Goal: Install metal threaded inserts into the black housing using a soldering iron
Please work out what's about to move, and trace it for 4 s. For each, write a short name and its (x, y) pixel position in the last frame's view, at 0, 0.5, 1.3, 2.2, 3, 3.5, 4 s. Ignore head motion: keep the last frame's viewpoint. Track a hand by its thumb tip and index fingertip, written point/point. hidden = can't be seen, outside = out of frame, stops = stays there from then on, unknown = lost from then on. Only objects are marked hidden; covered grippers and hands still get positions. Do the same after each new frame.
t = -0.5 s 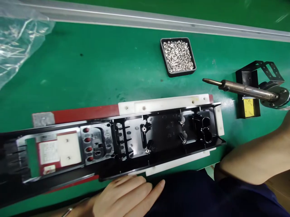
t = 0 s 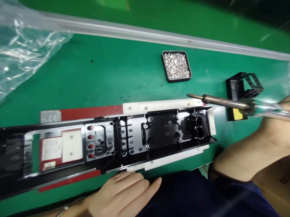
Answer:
soldering iron with clear green handle: hidden hidden hidden hidden (261, 112) (256, 107) (256, 107)
long black plastic housing: (111, 145) (111, 145) (111, 145) (111, 145) (111, 145) (121, 144) (122, 139)
long clear plastic bag: (25, 51) (25, 51) (25, 51) (25, 51) (25, 51) (25, 51) outside

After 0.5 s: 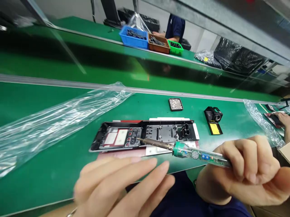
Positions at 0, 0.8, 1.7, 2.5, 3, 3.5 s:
soldering iron with clear green handle: (193, 153) hidden (264, 156) (226, 125) (223, 123) (223, 123)
long clear plastic bag: (57, 121) (57, 121) (57, 121) (57, 121) (57, 121) (39, 126)

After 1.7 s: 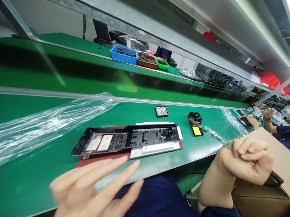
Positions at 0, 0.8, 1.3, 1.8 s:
soldering iron with clear green handle: (215, 136) (205, 127) (203, 126) (203, 126)
long clear plastic bag: (52, 124) (52, 124) (52, 124) outside
right hand: (268, 155)/(246, 162) (215, 125)/(210, 128) (174, 132)/(177, 138) (171, 131)/(174, 135)

